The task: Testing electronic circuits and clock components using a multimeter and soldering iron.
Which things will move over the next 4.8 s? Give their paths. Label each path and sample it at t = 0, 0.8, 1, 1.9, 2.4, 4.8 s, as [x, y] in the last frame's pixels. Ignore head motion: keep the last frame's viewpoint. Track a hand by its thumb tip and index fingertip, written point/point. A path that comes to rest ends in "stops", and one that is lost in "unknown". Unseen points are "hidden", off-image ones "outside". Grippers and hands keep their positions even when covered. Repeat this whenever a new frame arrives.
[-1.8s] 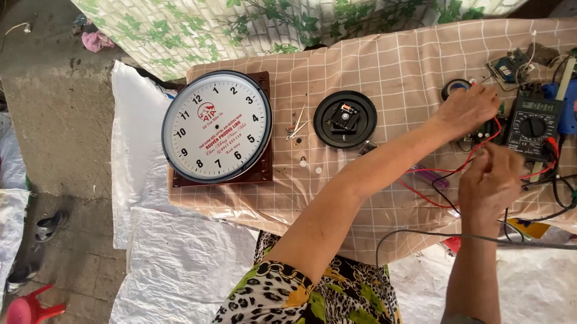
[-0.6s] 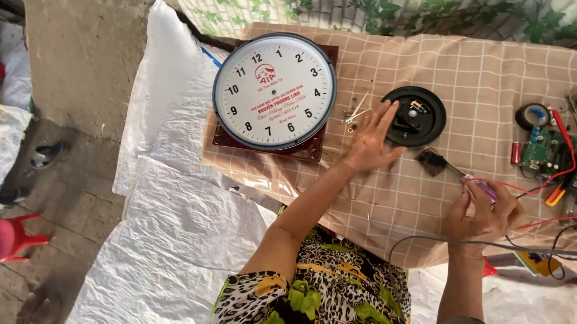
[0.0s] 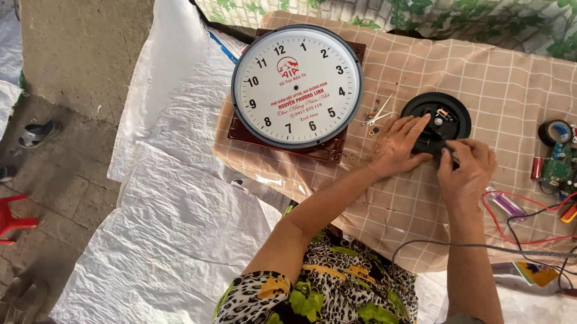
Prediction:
left hand: [432, 155]/[427, 116] [430, 156]/[428, 123] [426, 156]/[430, 124] [427, 157]/[428, 124] [427, 157]/[428, 126] [425, 159]/[429, 129]
right hand: [448, 151]/[449, 143] [449, 137]/[445, 132] [441, 148]/[435, 142] [440, 145]/[438, 141] [449, 131]/[447, 130] unknown

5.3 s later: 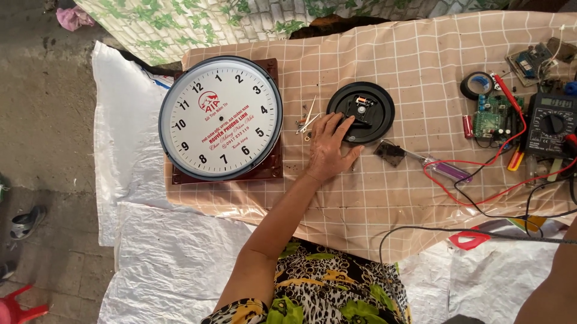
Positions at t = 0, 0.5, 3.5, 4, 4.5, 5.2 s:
green-handled soldering iron: hidden hidden hidden hidden [509, 156] [410, 140]
black digital multimeter: [551, 124] hidden [544, 106] [544, 106] [544, 106] hidden

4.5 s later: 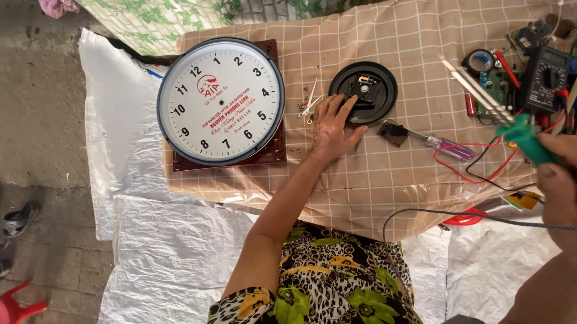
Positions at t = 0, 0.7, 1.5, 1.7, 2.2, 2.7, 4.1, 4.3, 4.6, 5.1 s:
green-handled soldering iron: [514, 128] [414, 116] [399, 108] [396, 110] [397, 111] [404, 102] [398, 99] [395, 100] stops
right hand: [550, 167]/[544, 137] [436, 130]/[429, 111] [422, 117]/[412, 104] [419, 118]/[410, 106] [420, 117]/[409, 107] [426, 110]/[419, 97] [422, 113]/[423, 100] [419, 113]/[419, 102] stops

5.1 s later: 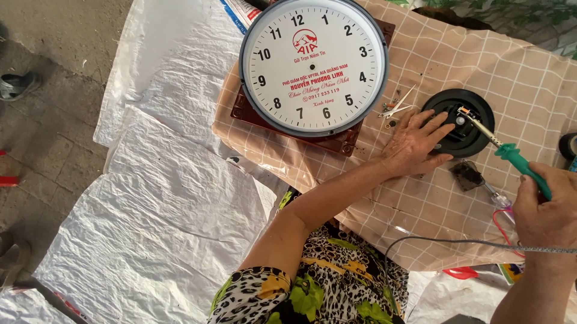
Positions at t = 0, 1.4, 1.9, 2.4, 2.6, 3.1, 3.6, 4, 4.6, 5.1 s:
green-handled soldering iron: [506, 150] [504, 145] [501, 148] [502, 150] [500, 149] [497, 150] [497, 154] [491, 153] [495, 166] [485, 164]
left hand: [449, 156]/[452, 125] [448, 155]/[452, 125] [447, 155]/[453, 125] [447, 158]/[452, 129] [447, 159]/[453, 129] [448, 144]/[454, 113] [448, 133]/[466, 93] [450, 131]/[468, 95] [451, 132]/[457, 104] [450, 132]/[456, 104]
right hand: [527, 175]/[534, 164] [528, 164]/[530, 157] [528, 173]/[529, 160] [527, 174]/[532, 163] [525, 172]/[527, 161] [521, 176]/[523, 163] [517, 184]/[517, 171] [508, 182]/[512, 171] [515, 195]/[519, 182] [504, 194]/[507, 180]

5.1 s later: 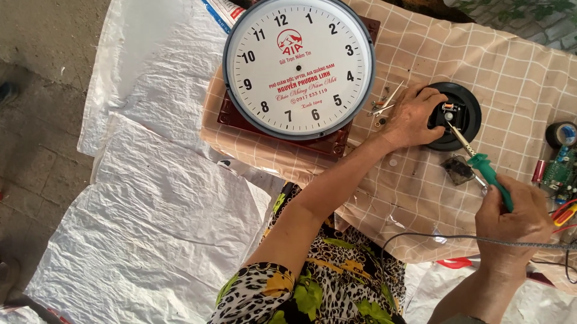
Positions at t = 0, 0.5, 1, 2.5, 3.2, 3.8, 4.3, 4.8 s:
green-handled soldering iron: [478, 160] [479, 160] [482, 156] [476, 144] [475, 143] [471, 148] [467, 148] [465, 149]
right hand: [498, 189]/[500, 176] [501, 190]/[501, 173] [506, 179]/[509, 168] [497, 170]/[495, 156] [493, 169]/[494, 156] [489, 178]/[491, 163] [481, 180]/[484, 165] [478, 179]/[483, 166]

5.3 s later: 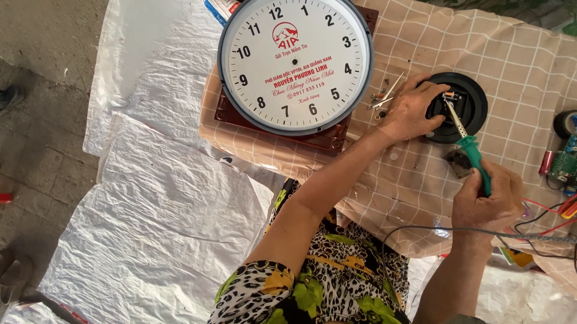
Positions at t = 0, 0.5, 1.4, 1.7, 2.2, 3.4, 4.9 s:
green-handled soldering iron: [467, 143] [466, 142] [474, 150] [477, 147] [475, 141] [490, 146] [486, 144]
right hand: [479, 173]/[483, 159] [477, 172]/[482, 159] [486, 180]/[491, 168] [489, 178]/[494, 165] [488, 172]/[491, 159] [504, 175]/[510, 162] [501, 175]/[509, 164]

